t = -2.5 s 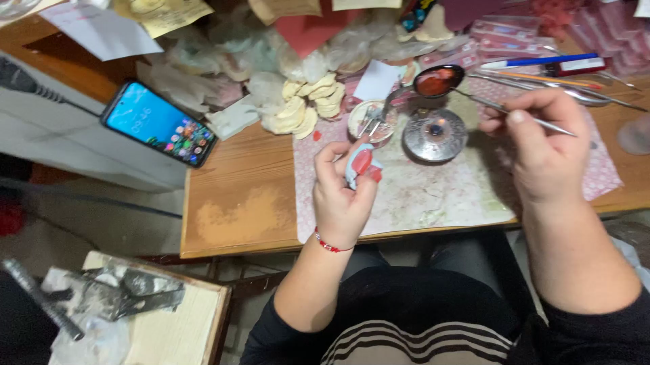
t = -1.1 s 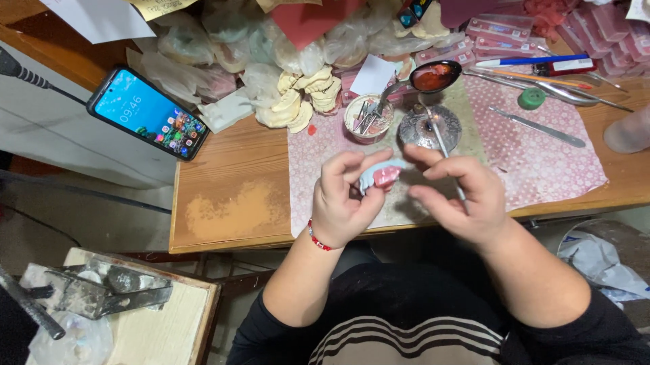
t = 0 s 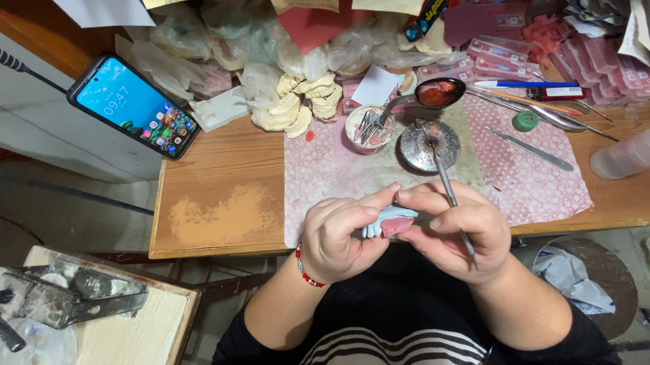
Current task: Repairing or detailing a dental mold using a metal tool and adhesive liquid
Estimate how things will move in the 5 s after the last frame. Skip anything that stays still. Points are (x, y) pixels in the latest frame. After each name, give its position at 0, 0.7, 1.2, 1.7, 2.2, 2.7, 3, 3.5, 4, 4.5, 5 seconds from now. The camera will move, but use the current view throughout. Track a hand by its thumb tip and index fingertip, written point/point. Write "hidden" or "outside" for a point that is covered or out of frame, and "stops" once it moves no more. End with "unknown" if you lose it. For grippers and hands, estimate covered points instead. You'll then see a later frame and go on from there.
metal wax spatula: (451, 198) (451, 192) (437, 193) (406, 185) (495, 155) (493, 159) stops
light blue dental cast: (388, 219) (388, 218) (372, 194) (367, 197) (379, 171) (380, 161) (377, 165) (379, 157) (382, 158) stops
pink and red wax denture base: (397, 226) (397, 225) (377, 207) (373, 207) (382, 178) (383, 169) (378, 170) (381, 165) (383, 166) stops
left hand: (389, 219)/(372, 215) (390, 227)/(371, 210) (382, 211)/(354, 169) (376, 201)/(375, 164) (378, 176)/(384, 144) (377, 172)/(388, 142) (378, 169)/(390, 146) (380, 163)/(379, 138) (381, 165)/(380, 139) (381, 167)/(381, 140) (386, 165)/(386, 140)
right hand: (401, 230)/(430, 227) (403, 239)/(441, 226) (394, 206)/(429, 189) (388, 215)/(405, 197) (508, 152)/(487, 139) (497, 155)/(486, 151) (497, 155)/(482, 147) stops

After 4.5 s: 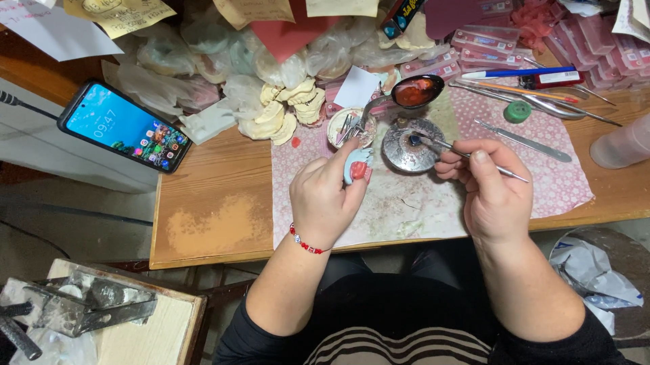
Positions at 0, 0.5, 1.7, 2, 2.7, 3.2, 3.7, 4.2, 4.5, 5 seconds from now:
metal wax spatula: (470, 157) (470, 157) (473, 158) (471, 158) (428, 192) (427, 194) (470, 117) (448, 171) (431, 188) (426, 194)
right hand: (476, 153)/(459, 144) (476, 154)/(459, 145) (476, 151)/(462, 148) (476, 151)/(462, 148) (434, 199)/(410, 184) (432, 202)/(411, 189) (474, 110)/(462, 106) (458, 167)/(439, 159) (436, 190)/(422, 183) (438, 198)/(421, 192)

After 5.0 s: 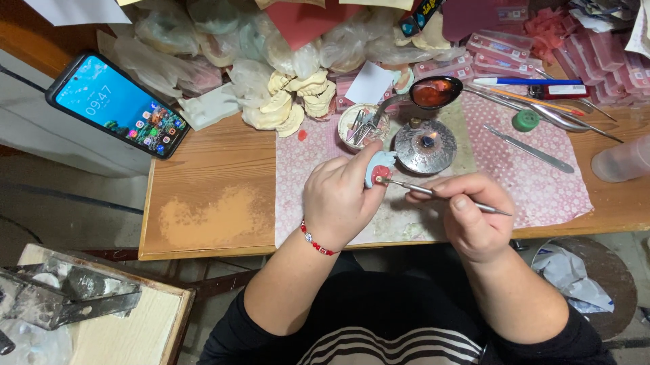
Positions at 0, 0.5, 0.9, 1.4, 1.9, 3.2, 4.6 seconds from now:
metal wax spatula: (443, 196) (455, 189) (451, 189) (440, 198) (463, 184) (491, 163) (513, 173)
light blue dental cast: (378, 167) (378, 168) (378, 167) (378, 167) (378, 167) (384, 198) (381, 201)
pink and red wax denture base: (381, 174) (380, 175) (380, 175) (381, 174) (380, 174) (386, 211) (380, 218)
left hand: (378, 175)/(376, 145) (378, 172)/(375, 143) (377, 173)/(375, 144) (380, 174)/(376, 144) (380, 172)/(376, 145) (396, 208)/(404, 180) (385, 213)/(402, 176)
right hand: (456, 200)/(438, 193) (466, 193)/(449, 186) (457, 195)/(440, 186) (444, 204)/(429, 194) (476, 189)/(455, 180) (491, 161)/(484, 154) (516, 169)/(496, 148)

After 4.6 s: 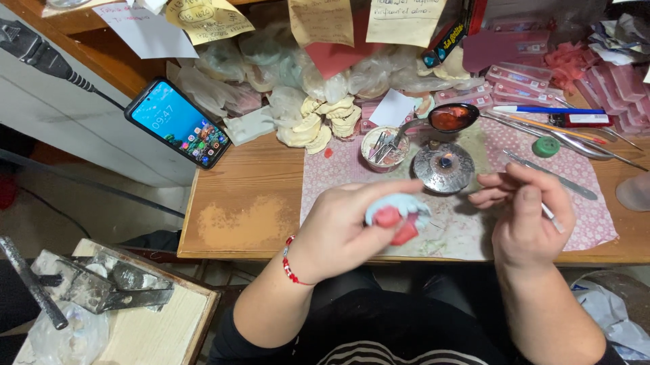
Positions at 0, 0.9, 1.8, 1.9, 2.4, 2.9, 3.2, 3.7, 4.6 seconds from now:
metal wax spatula: (528, 193) (440, 212) (476, 195) (476, 194) (475, 202) (470, 204) (470, 208) (483, 210) (480, 212)
light blue dental cast: (397, 210) (388, 201) (345, 200) stops
pink and red wax denture base: (395, 223) (391, 206) (428, 190) (429, 191) (430, 198) (425, 200) (426, 200) (438, 203) (438, 203)
left hand: (400, 219)/(416, 187) (389, 222)/(406, 174) (335, 223)/(339, 173) (327, 219)/(332, 169) (338, 188)/(340, 172) (347, 184)/(345, 182) (341, 175)/(343, 180) (449, 116)/(424, 102) (440, 114)/(445, 102)
right hand: (530, 188)/(512, 168) (402, 224)/(408, 234) (430, 207)/(453, 222) (432, 207)/(452, 223) (431, 211)/(451, 228) (428, 222)/(453, 230) (430, 225)/(453, 231) (440, 227)/(465, 236) (438, 227)/(464, 236)

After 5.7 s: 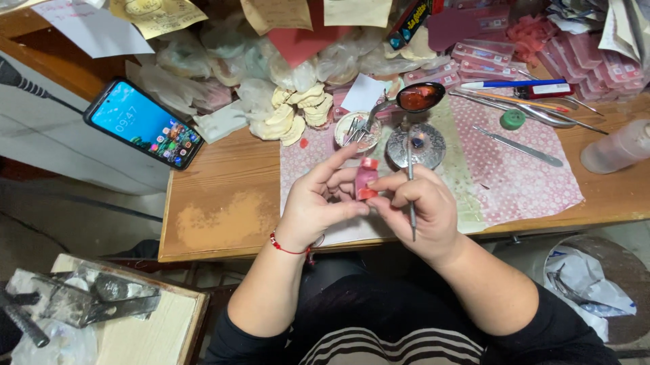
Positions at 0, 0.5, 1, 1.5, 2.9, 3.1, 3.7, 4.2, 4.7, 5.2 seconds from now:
metal wax spatula: (410, 185) (461, 160) (479, 151) (478, 117) (435, 176) (467, 153) (490, 107) (453, 151) (433, 171) (436, 164)
pink and red wax denture base: (367, 179) (356, 163) (368, 153) (374, 159) (377, 163) (377, 161) (371, 150) (370, 148) (371, 148) (377, 155)
left hand: (369, 214)/(355, 146) (362, 196)/(354, 136) (372, 184)/(371, 127) (372, 187)/(378, 134) (373, 190)/(383, 139) (372, 190)/(380, 134) (373, 179)/(369, 127) (377, 177)/(367, 127) (376, 178)/(368, 127) (383, 188)/(379, 132)
right hand: (370, 195)/(396, 207) (468, 153)/(452, 138) (485, 143)/(473, 141) (483, 109)/(474, 110) (439, 179)/(426, 176) (477, 148)/(466, 148) (494, 96)/(480, 101) (457, 146)/(442, 147) (431, 174)/(420, 169) (447, 159)/(429, 163)

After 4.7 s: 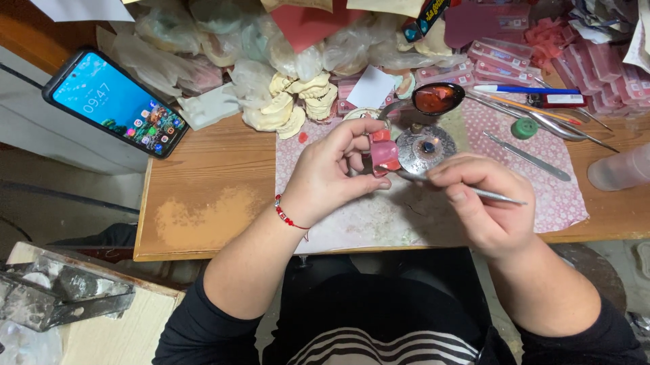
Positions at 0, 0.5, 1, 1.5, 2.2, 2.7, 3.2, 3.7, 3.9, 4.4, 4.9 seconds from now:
metal wax spatula: (455, 186) (455, 177) (458, 177) (451, 180) (453, 181) (459, 184) (451, 182) (516, 117) (511, 124) (523, 128) (484, 158)
pink and red wax denture base: (384, 153) (391, 162) (391, 164) (392, 164) (391, 164) (392, 164) (392, 165) (383, 158) stops
left hand: (387, 186)/(382, 130) (395, 199)/(395, 136) (396, 201)/(397, 135) (396, 203)/(397, 137) (398, 205)/(398, 137) (399, 204)/(400, 137) (401, 205)/(400, 137) (386, 190)/(383, 131) (385, 190)/(383, 132) (384, 186)/(384, 129) (384, 179)/(388, 134)
right hand: (453, 189)/(439, 182) (470, 173)/(447, 175) (476, 177)/(453, 175) (466, 182)/(443, 176) (472, 184)/(449, 178) (473, 187)/(449, 183) (466, 188)/(444, 180) (524, 109)/(512, 107) (515, 116)/(509, 115) (527, 120)/(525, 121) (496, 152)/(472, 145)

